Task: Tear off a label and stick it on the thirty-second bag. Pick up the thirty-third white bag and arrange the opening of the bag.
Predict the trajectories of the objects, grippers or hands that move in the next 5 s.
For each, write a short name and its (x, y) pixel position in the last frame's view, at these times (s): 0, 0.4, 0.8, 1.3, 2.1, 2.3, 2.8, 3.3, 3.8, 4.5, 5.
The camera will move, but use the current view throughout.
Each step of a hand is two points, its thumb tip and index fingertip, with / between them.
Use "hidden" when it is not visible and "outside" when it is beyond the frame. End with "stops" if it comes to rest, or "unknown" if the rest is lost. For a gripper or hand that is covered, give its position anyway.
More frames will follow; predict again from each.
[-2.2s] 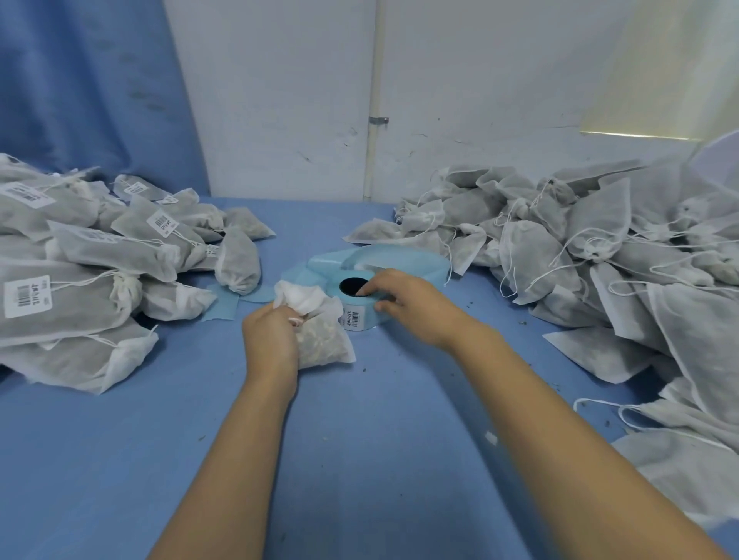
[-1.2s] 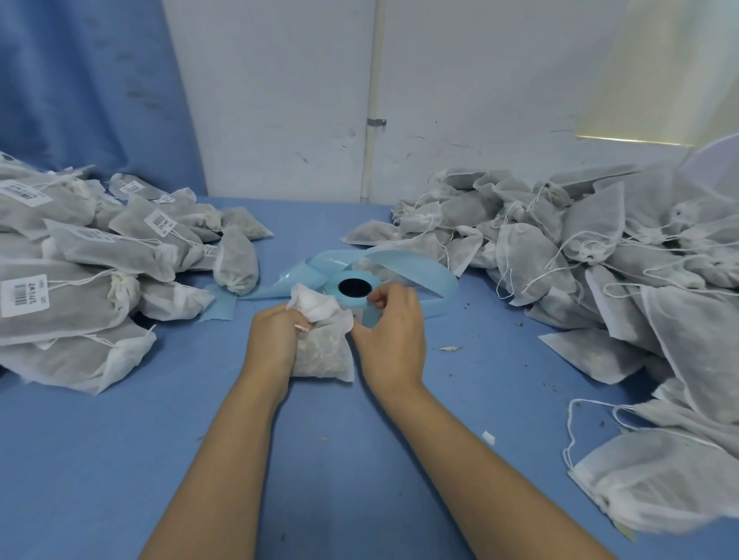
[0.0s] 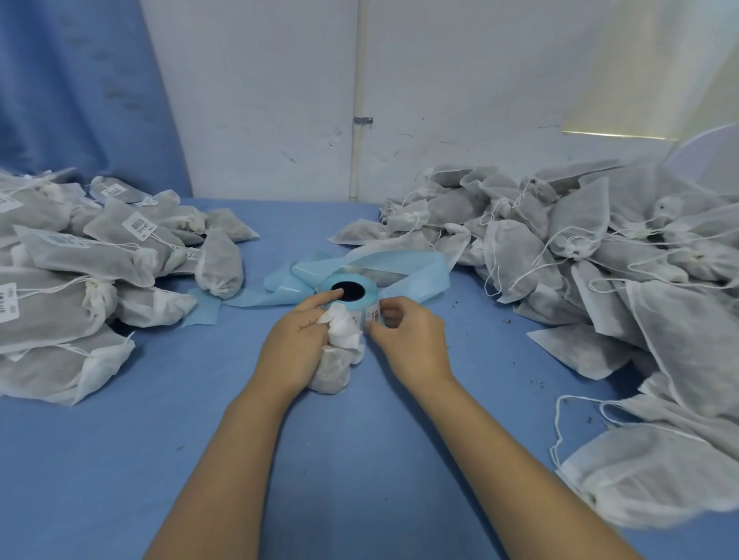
white mesh drawstring bag: (335, 349) (338, 350) (338, 350) (340, 353) (361, 317) (366, 317) (396, 297) (402, 298) (108, 172) (100, 213) (100, 213)
white mesh drawstring bag: (520, 260) (520, 260) (520, 260) (520, 260) (520, 260) (520, 260) (520, 260) (520, 260) (520, 260) (520, 260) (459, 262)
white barcode label: (372, 315) (379, 317) (386, 319) (412, 316) (368, 343) (377, 339) (392, 322) (398, 316) hidden hidden hidden
left hand: (322, 331)/(353, 301) (323, 336)/(351, 296) (322, 334)/(349, 303) (324, 331)/(354, 300) (353, 304)/(366, 294) (357, 298)/(371, 297) (388, 291)/(392, 296) (389, 296)/(408, 318) (302, 253)/(241, 221) (401, 301)/(424, 288) (423, 298)/(417, 234)
right hand: (369, 318)/(378, 302) (357, 310)/(373, 337) (396, 317)/(383, 322) (427, 316)/(419, 308) (372, 327)/(383, 266) (354, 334)/(392, 265) (376, 311)/(395, 303) (405, 293)/(390, 297) (406, 297)/(397, 312) (493, 304)/(500, 287) (467, 280)/(448, 264)

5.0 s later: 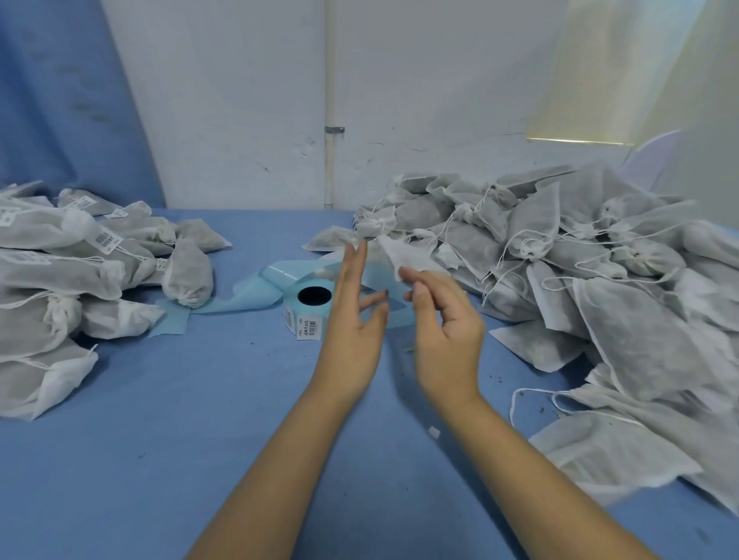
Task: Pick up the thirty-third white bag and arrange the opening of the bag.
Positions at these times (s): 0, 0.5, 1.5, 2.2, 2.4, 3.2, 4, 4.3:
white mesh drawstring bag: (413, 266) (395, 268) (434, 312) (451, 307) (447, 300) (421, 304) (424, 316) (424, 313)
left hand: (383, 301)/(372, 240) (366, 285)/(376, 255) (402, 338)/(421, 315) (389, 336)/(394, 342) (405, 334)/(402, 340) (425, 331)/(426, 332) (404, 314)/(405, 322) (405, 319)/(413, 324)
right hand: (420, 283)/(402, 268) (390, 302)/(426, 245) (422, 317)/(401, 332) (437, 316)/(424, 308) (445, 318)/(434, 328) (440, 329)/(431, 301) (404, 331)/(400, 331) (412, 329)/(419, 337)

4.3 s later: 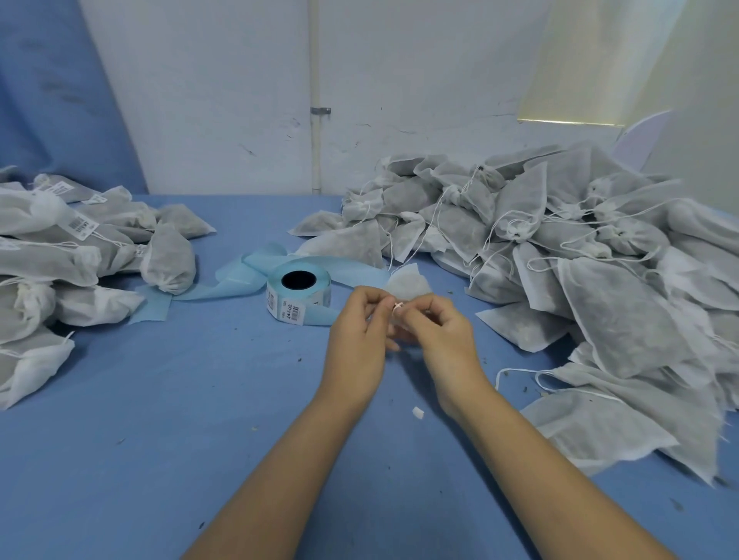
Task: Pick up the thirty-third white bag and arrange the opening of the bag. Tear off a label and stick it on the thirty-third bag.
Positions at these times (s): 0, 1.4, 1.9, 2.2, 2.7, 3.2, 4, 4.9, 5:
white mesh drawstring bag: (406, 294) (401, 295) (374, 287) (361, 278) (282, 269) (249, 321) (308, 333) (307, 306) (303, 305)
white barcode label: (292, 312) (292, 312) hidden hidden hidden (311, 311) hidden (363, 290) (356, 287)
left hand: (388, 300)/(396, 305) (370, 309)/(380, 258) (328, 266)/(349, 260) (349, 277)/(347, 258) (287, 264)/(278, 250) (230, 323)/(207, 318) (294, 326)/(319, 291) (301, 302)/(307, 277) (298, 298)/(303, 280)
right hand: (396, 311)/(402, 319) (444, 297)/(445, 302) (400, 301)/(405, 301) (384, 300)/(389, 300) (338, 316)/(346, 297) (386, 300)/(383, 297) (330, 307)/(342, 300) (386, 291)/(377, 290) (376, 290)/(377, 276)

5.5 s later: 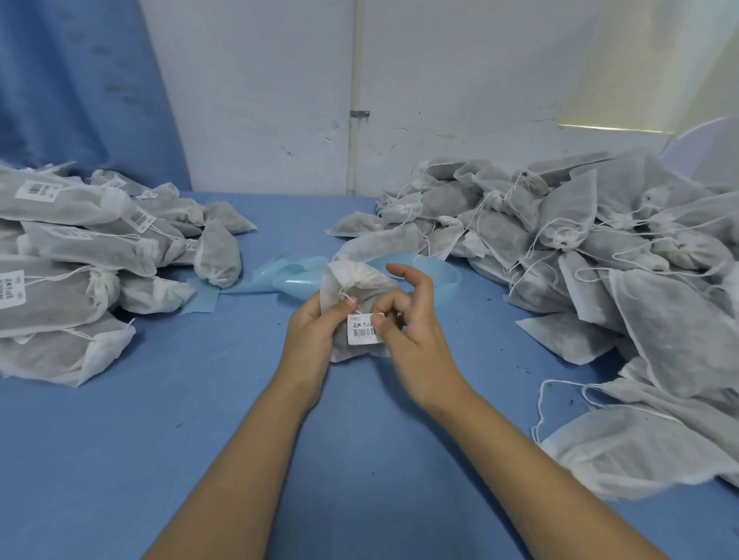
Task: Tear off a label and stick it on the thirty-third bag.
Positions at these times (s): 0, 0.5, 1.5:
white mesh drawstring bag: (358, 308) (367, 302) (360, 280)
white barcode label: (365, 329) (368, 322) (355, 291)
left hand: (354, 299)/(365, 297) (354, 278)/(371, 282) (337, 277)/(353, 295)
right hand: (374, 316)/(382, 274) (349, 314)/(411, 266) (367, 278)/(351, 287)

